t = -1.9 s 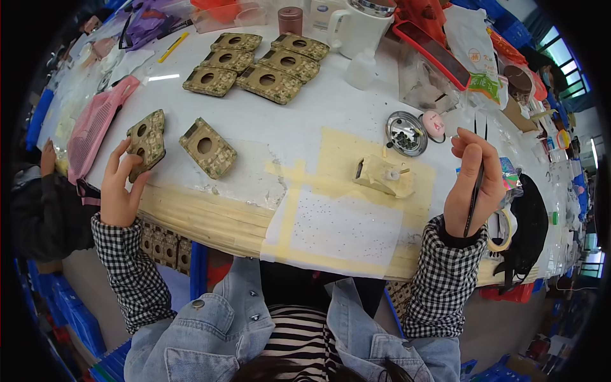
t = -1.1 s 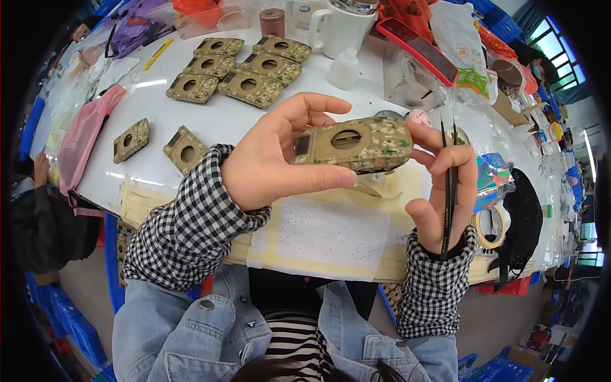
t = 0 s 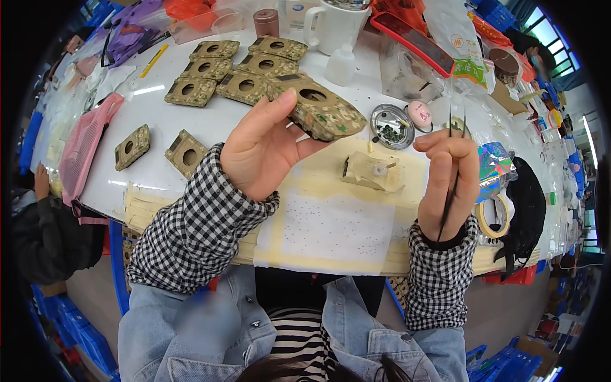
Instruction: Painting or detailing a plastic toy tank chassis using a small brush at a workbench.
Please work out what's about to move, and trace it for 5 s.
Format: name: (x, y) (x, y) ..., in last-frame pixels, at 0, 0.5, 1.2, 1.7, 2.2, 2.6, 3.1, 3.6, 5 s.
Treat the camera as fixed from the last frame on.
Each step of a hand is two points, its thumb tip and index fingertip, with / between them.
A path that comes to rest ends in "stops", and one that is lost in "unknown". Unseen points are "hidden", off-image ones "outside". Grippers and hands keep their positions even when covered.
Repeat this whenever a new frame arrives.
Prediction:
camouflage toy tank chassis: (316, 105) (311, 112) (313, 116) (313, 119) (318, 122) stops
black tweezers: (453, 174) (457, 162) (447, 162) (442, 165) (428, 182) (420, 180) (424, 178) stops
right hand: (433, 150)/(433, 150) (436, 135)/(434, 135) (420, 140)/(426, 141) (415, 141)/(421, 142) (397, 178)/(402, 156) (392, 171)/(397, 161) (395, 166)/(403, 158) (394, 166)/(404, 160) (400, 162)/(411, 157)

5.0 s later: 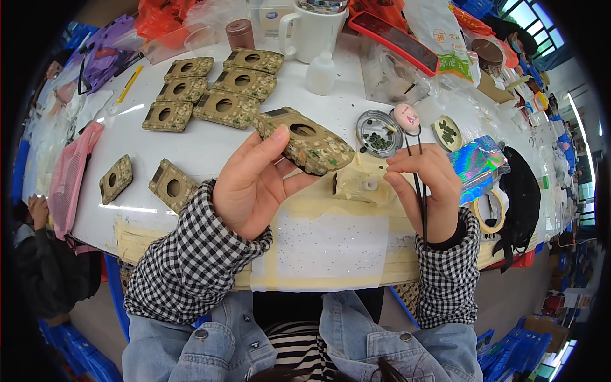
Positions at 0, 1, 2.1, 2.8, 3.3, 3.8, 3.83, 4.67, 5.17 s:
camouflage toy tank chassis: (305, 140) (328, 164) (332, 165) (332, 163) (311, 145) (303, 133) (304, 133) stops
black tweezers: (420, 188) (459, 199) (438, 204) (458, 200) (427, 193) (449, 219) (448, 241) (359, 258) (357, 258)
thin needle applicator with yellow handle: (384, 173) (416, 180) (396, 179) (420, 174) (399, 160) (376, 184) stops
left hand: (273, 127)/(307, 124) (304, 158)/(312, 129) (311, 161)/(316, 130) (309, 156)/(316, 130) (278, 133)/(309, 122) (260, 117)/(297, 110) (261, 117)/(299, 110) (268, 116)/(300, 108) (268, 118)/(301, 109)
right hand: (391, 173)/(402, 167) (431, 173)/(428, 168) (401, 175)/(409, 171) (439, 166)/(432, 162) (401, 167)/(413, 166) (436, 251)/(432, 174) (453, 267)/(432, 185) (327, 261)/(325, 254) (326, 262)/(324, 255)

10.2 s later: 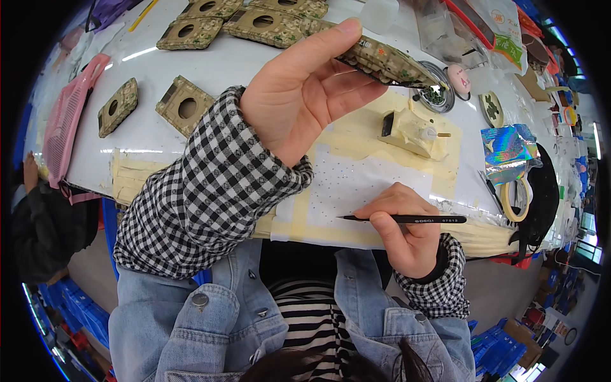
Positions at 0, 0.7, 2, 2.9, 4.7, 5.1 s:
camouflage toy tank chassis: (379, 60) (379, 75) (382, 93) stops
black tweezers: (403, 219) (545, 192) (514, 162) hidden hidden (512, 165)
left hand: (344, 25)/(373, 31) (341, 49)/(372, 49) (374, 78)/(369, 54) stops
right hand: (367, 217)/(364, 214) (555, 186)/(513, 159) (480, 135)/(467, 120) unknown

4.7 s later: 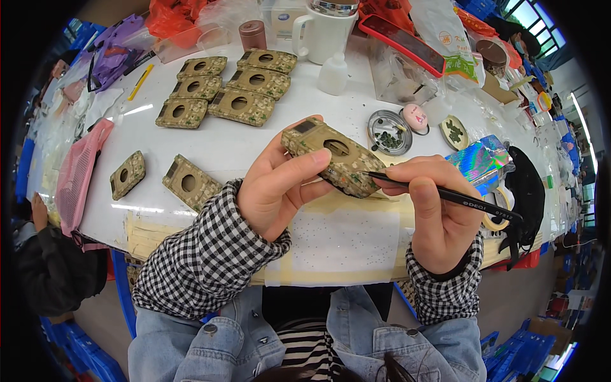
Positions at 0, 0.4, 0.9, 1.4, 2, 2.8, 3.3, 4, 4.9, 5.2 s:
black tweezers: hidden (444, 193) (444, 194) (450, 192) (431, 191) (436, 203) (435, 202) (459, 194) (427, 197) (476, 202)
thin needle applicator with yellow handle: hidden hidden hidden (394, 180) (394, 180) (394, 180) (394, 180) (394, 180) (397, 175) (435, 181)
left hand: (322, 150)/(321, 123) (323, 150)/(322, 123) (322, 149)/(323, 124) (308, 142)/(332, 129) (309, 142)/(334, 129) (310, 142)/(330, 127) (310, 143)/(330, 128) (299, 140)/(328, 129) (300, 135)/(331, 131) (321, 146)/(330, 128)

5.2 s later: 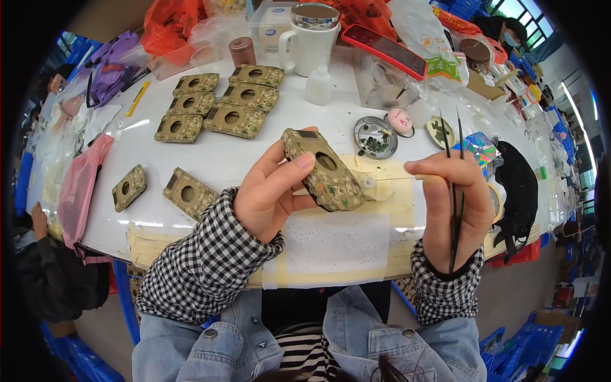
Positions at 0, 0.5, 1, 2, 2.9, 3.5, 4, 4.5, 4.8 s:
camouflage toy tank chassis: (324, 169) (326, 174) (327, 174) (327, 173) (329, 174) (331, 175) (332, 175) (310, 154) (305, 153)
black tweezers: (455, 194) (415, 188) (416, 188) (435, 184) (420, 194) (427, 187) (432, 182) (399, 189) (438, 218)
thin needle applicator with yellow handle: (411, 177) (375, 179) (374, 179) (397, 173) (375, 181) (387, 174) (396, 169) (373, 176) (368, 177)
left hand: (307, 153)/(317, 137) (316, 162)/(315, 134) (319, 163)/(317, 135) (316, 161)/(316, 135) (298, 150)/(335, 150) unknown
right hand: (418, 176)/(424, 166) (382, 171)/(384, 169) (379, 172)/(382, 169) (415, 165)/(404, 160) (383, 179)/(387, 168) unknown

